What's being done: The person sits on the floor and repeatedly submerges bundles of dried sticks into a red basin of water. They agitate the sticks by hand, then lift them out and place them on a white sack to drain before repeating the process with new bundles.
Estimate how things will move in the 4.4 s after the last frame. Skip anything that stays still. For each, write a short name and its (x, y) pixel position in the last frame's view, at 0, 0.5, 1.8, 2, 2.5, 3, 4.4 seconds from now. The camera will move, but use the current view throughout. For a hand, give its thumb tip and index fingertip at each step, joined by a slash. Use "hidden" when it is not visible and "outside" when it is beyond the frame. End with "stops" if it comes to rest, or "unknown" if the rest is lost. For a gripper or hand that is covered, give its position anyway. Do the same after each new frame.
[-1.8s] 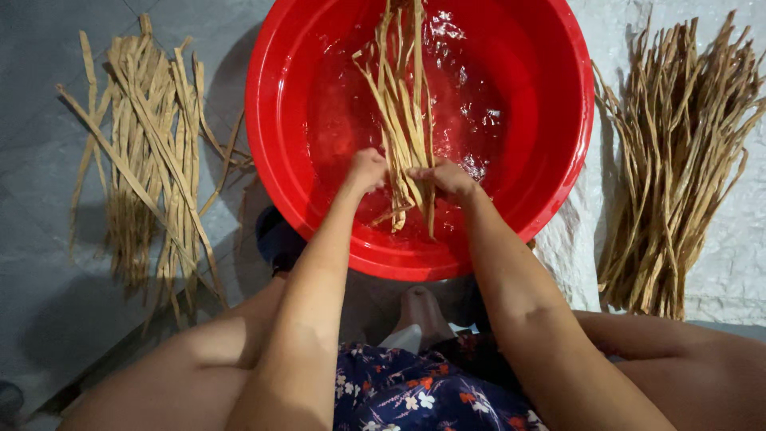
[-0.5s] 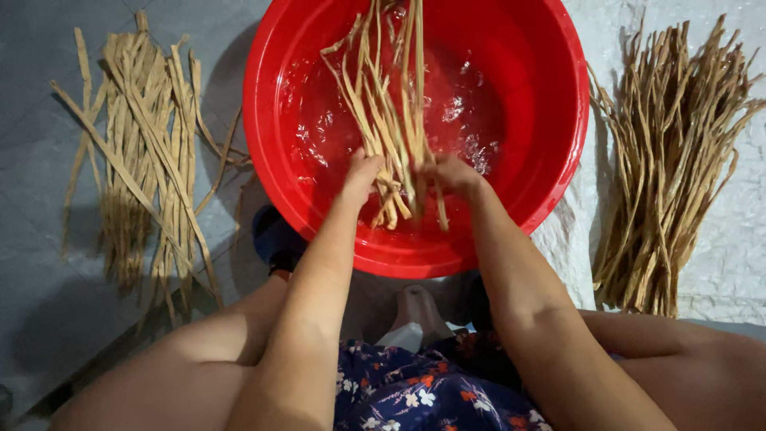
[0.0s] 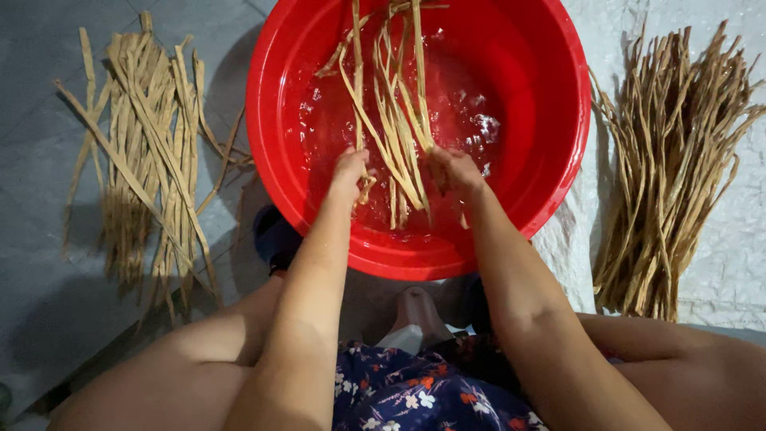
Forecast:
bundle of dried tan stalks: (393, 120) (392, 118) (392, 122) (394, 117) (382, 117) (418, 99) (379, 133)
left hand: (368, 154)/(367, 152) (395, 160)/(381, 158) (388, 152)/(385, 152) (388, 155)/(388, 158) (376, 149)/(384, 153) (390, 142)/(388, 150) (402, 163)/(368, 154)
right hand: (431, 154)/(429, 163) (409, 172)/(409, 184) (411, 174)/(410, 177) (398, 186)/(401, 179) (370, 185)/(375, 188) (418, 176)/(420, 174) (390, 212)/(391, 207)

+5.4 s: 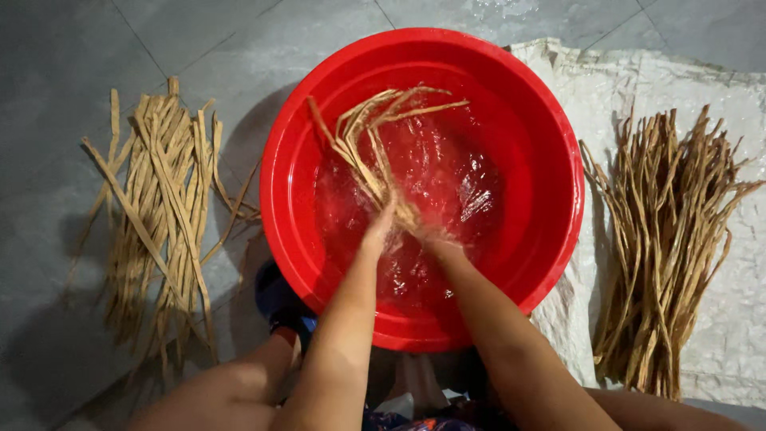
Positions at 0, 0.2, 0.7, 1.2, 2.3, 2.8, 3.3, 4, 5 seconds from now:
bundle of dried tan stalks: (378, 186) (383, 190) (411, 187) (443, 130) (433, 69) (432, 70) (432, 69) (441, 74) (664, 261)
left hand: (393, 195)/(392, 209) (408, 206)/(394, 210) (376, 137)/(378, 152) (329, 66)/(347, 70) outside/(370, 2) outside/(373, 9) outside/(376, 11) outside/(384, 23) (376, 61)/(369, 49)
right hand: (424, 239)/(425, 237) (446, 231)/(447, 229) (463, 230)/(465, 220) (611, 250)/(621, 230) (628, 224)/(648, 206) (628, 226)/(649, 207) (629, 227)/(647, 209) (635, 224)/(658, 204) (633, 329)/(669, 335)

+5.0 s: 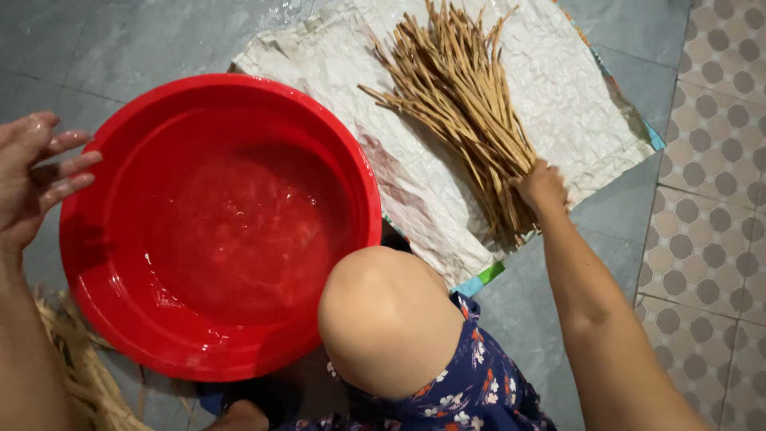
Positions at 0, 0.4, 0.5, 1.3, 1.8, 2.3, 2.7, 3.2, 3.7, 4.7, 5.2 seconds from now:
bundle of dried tan stalks: hidden hidden hidden hidden (64, 380) (66, 372) (40, 408) outside (113, 249) (313, 217) (262, 237)
left hand: (41, 130)/(49, 123) (79, 131)/(80, 117) (94, 135)/(98, 121) outside (71, 418)/(54, 422) (157, 370)/(89, 396) (83, 419)/(65, 419) outside (152, 221)/(139, 203) (319, 246)/(318, 239) (204, 185)/(224, 183)
right hand: (508, 180)/(537, 165) (495, 192)/(538, 158) (498, 184)/(536, 148) (279, 207)/(249, 179) (254, 275)/(244, 265) (261, 281)/(257, 274) (263, 279)/(255, 273) (234, 285)/(228, 277) (263, 205)/(269, 204) (303, 211)/(311, 211) (241, 236)/(243, 206)

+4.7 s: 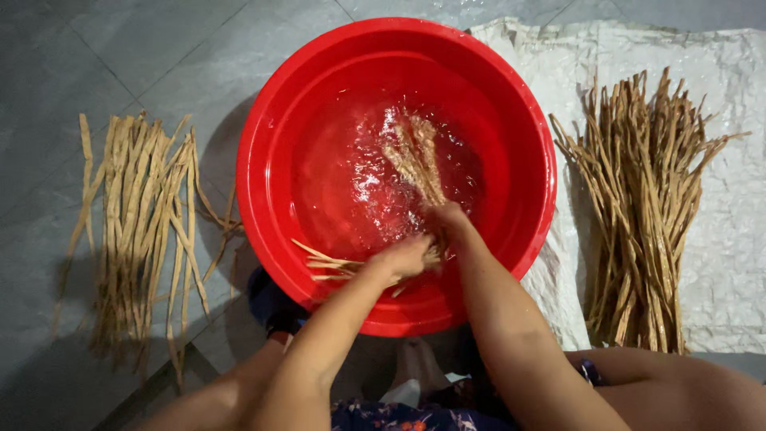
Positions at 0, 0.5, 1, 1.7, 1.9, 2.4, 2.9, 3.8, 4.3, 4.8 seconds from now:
bundle of dried tan stalks: (436, 221) (400, 224) (394, 226) (428, 224) (428, 195) (420, 203) (382, 223) (382, 195) (433, 221) (388, 198)
left hand: (428, 253)/(426, 243) (383, 150)/(390, 152) (387, 175)/(402, 144) (443, 156)/(439, 130) (479, 163)/(464, 111) (457, 187)/(446, 149) (405, 223)/(396, 240) (395, 190)/(395, 197) (437, 233)/(437, 232) (380, 174)/(387, 158)
right hand: (424, 207)/(428, 210) (382, 212)/(394, 183) (395, 172)/(412, 137) (427, 151)/(441, 117) (483, 139)/(464, 99) (474, 153)/(490, 142) (461, 203)/(458, 203) (447, 167)/(461, 164) (432, 184)/(434, 173) (362, 165)/(382, 144)

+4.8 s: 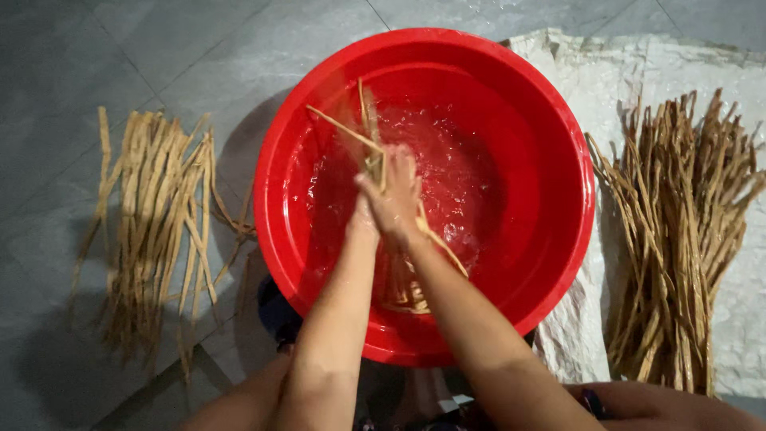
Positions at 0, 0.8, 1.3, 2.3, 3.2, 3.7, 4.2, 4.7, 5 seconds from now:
bundle of dried tan stalks: (389, 204) (407, 199) (372, 197) (412, 225) (394, 168) (402, 174) (404, 172) (395, 163) (380, 177)
left hand: (381, 176)/(389, 159) (390, 187)/(395, 194) (360, 177)/(380, 165) (425, 222)/(423, 226) (363, 174)/(378, 188) (384, 180)/(399, 177) (412, 186)/(396, 179) (386, 192)/(380, 205) (371, 200)/(391, 197)
right hand: (363, 170)/(384, 147) (449, 144)/(445, 142) (355, 175)/(358, 163) (394, 163)/(400, 166) (405, 179)/(411, 179) (402, 172)/(392, 183) (428, 172)/(427, 174) (412, 215)/(418, 202) (386, 209)/(378, 203)

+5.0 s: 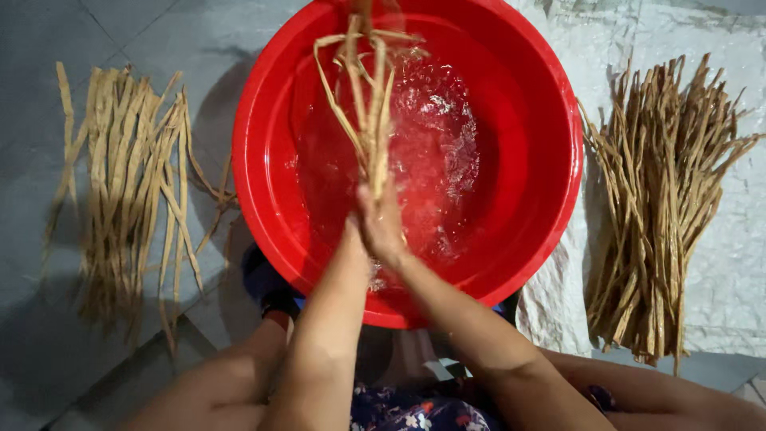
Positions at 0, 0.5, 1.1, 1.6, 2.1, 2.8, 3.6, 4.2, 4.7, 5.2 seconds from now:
bundle of dried tan stalks: (373, 144) (375, 146) (385, 155) (372, 132) (385, 126) (361, 134) (414, 140) (433, 175) (441, 167) (436, 172)
left hand: (364, 168)/(385, 166) (382, 155)/(400, 166) (406, 193)/(407, 200) (389, 187)/(388, 186) (394, 168)/(404, 167) (375, 175)/(361, 171) (420, 217)/(418, 214) (394, 209)/(392, 199) (415, 217)/(410, 202) (402, 207)/(401, 194)
right hand: (379, 176)/(371, 171) (383, 177)/(379, 159) (417, 220)/(417, 222) (417, 186)/(407, 191) (404, 174)/(401, 174) (438, 164)/(443, 158) (403, 184)/(402, 177) (505, 140)/(487, 134) (405, 180)/(405, 182) (507, 128)/(490, 124)

